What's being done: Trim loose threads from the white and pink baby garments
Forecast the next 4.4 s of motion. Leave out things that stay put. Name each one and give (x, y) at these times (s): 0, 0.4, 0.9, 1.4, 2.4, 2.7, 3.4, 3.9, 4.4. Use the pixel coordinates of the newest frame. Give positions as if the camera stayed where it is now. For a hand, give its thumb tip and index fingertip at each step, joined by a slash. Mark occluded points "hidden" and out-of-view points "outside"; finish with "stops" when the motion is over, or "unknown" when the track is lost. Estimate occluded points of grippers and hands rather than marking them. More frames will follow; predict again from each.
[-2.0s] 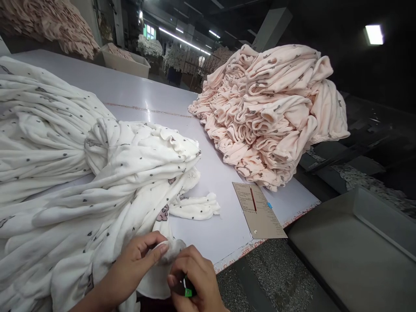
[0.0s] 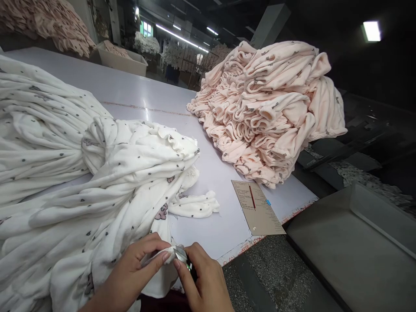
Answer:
green thread snips: (187, 260) (188, 261) (188, 262) (188, 261) (182, 263) (199, 238) (194, 251) (215, 246) (223, 216)
white printed baby garment: (162, 267) (163, 267) (163, 267) (164, 268) (161, 269) (158, 253) (166, 247) (191, 245) (199, 238)
left hand: (172, 251)/(175, 261) (171, 250)/(173, 258) (171, 252)/(174, 261) (170, 253)/(173, 260) (169, 257)/(174, 261) (159, 270)/(160, 280) unknown
right hand: (178, 259)/(177, 264) (177, 261)/(176, 265) (177, 262)/(175, 265) (177, 261)/(177, 270) (174, 265)/(174, 272) (188, 232)/(190, 232) (187, 261)/(189, 251) (208, 230)/(195, 234) (214, 217)/(211, 220)

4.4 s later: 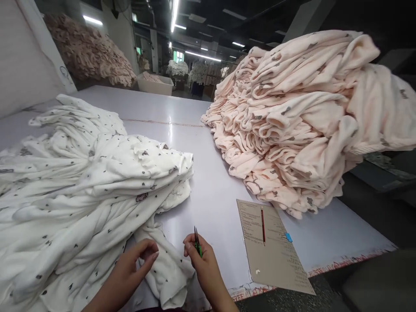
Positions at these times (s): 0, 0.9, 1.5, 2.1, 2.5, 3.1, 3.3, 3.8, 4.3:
green thread snips: (198, 244) (184, 246) (186, 241) (177, 260) (180, 260) (178, 259) (176, 260) (175, 260) (179, 261)
white printed baby garment: (162, 264) (159, 270) (164, 276) (159, 279) stops
left hand: (159, 256)/(158, 259) (160, 247)/(159, 264) (170, 258)/(168, 264) (168, 253)/(164, 257) (169, 257)/(166, 261) (163, 251)/(162, 253) (165, 252)/(165, 257) (167, 249)/(169, 260) (164, 252)/(165, 259)
right hand: (185, 242)/(184, 246) (171, 256)/(171, 246) (175, 239)/(176, 246) (166, 265)/(167, 271) (169, 265)/(172, 275) (167, 264)/(171, 268) (168, 264)/(171, 270) (168, 265)/(168, 269) (171, 263)/(171, 271)

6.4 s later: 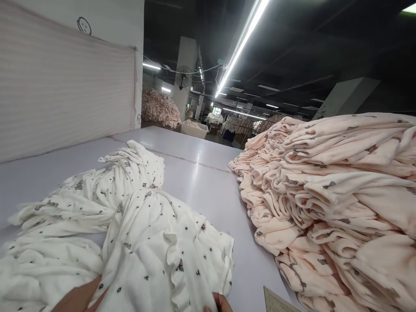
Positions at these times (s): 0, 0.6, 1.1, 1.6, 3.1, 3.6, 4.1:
green thread snips: hidden hidden outside outside (173, 305) (171, 304) outside
white printed baby garment: hidden (146, 257) (144, 260) (142, 263) (121, 260) (105, 270) (69, 250)

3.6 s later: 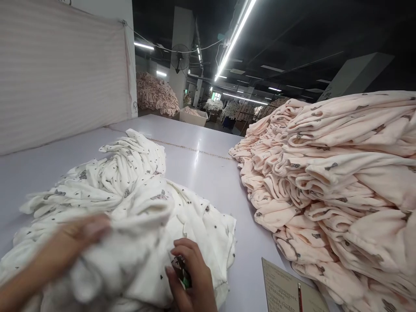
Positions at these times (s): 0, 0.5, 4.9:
green thread snips: (183, 273) (216, 279) (178, 274)
white printed baby garment: (120, 247) (85, 231) hidden
white printed baby garment: hidden (176, 243) (168, 233)
left hand: (129, 250)/(120, 267) (109, 214)/(114, 195) (148, 263)/(153, 269)
right hand: (175, 266)/(175, 255) (201, 273)/(202, 263) (158, 275)/(161, 261)

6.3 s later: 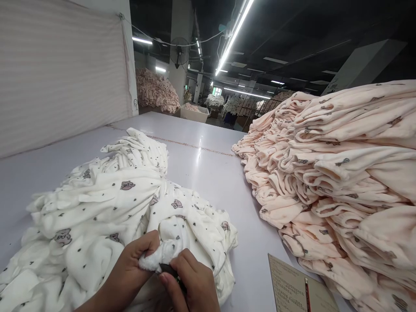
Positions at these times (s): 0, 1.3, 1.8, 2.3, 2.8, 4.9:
green thread snips: (170, 272) (193, 279) (229, 232) (192, 286) (195, 272) (221, 246)
white printed baby garment: (159, 238) hidden (99, 223) (99, 223) (99, 223) hidden
white printed baby garment: hidden (194, 232) (183, 241) (170, 242) (160, 241) (109, 208)
right hand: (164, 277)/(165, 278) (186, 272)/(179, 259) (223, 226)/(223, 224) (169, 279)/(172, 259) (176, 275)/(179, 268) (212, 241)/(214, 243)

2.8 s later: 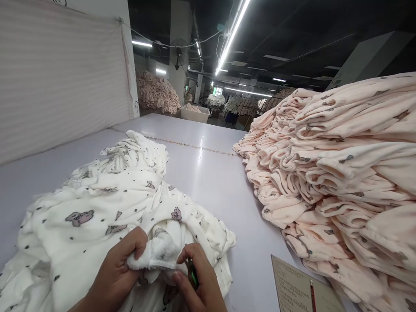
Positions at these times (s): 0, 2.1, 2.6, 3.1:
green thread snips: (193, 274) (223, 247) (194, 271) (195, 285)
white printed baby garment: (159, 243) (109, 209) hidden hidden
right hand: (174, 277)/(178, 269) (213, 242)/(215, 244) (182, 268)/(185, 259) (178, 287)/(182, 269)

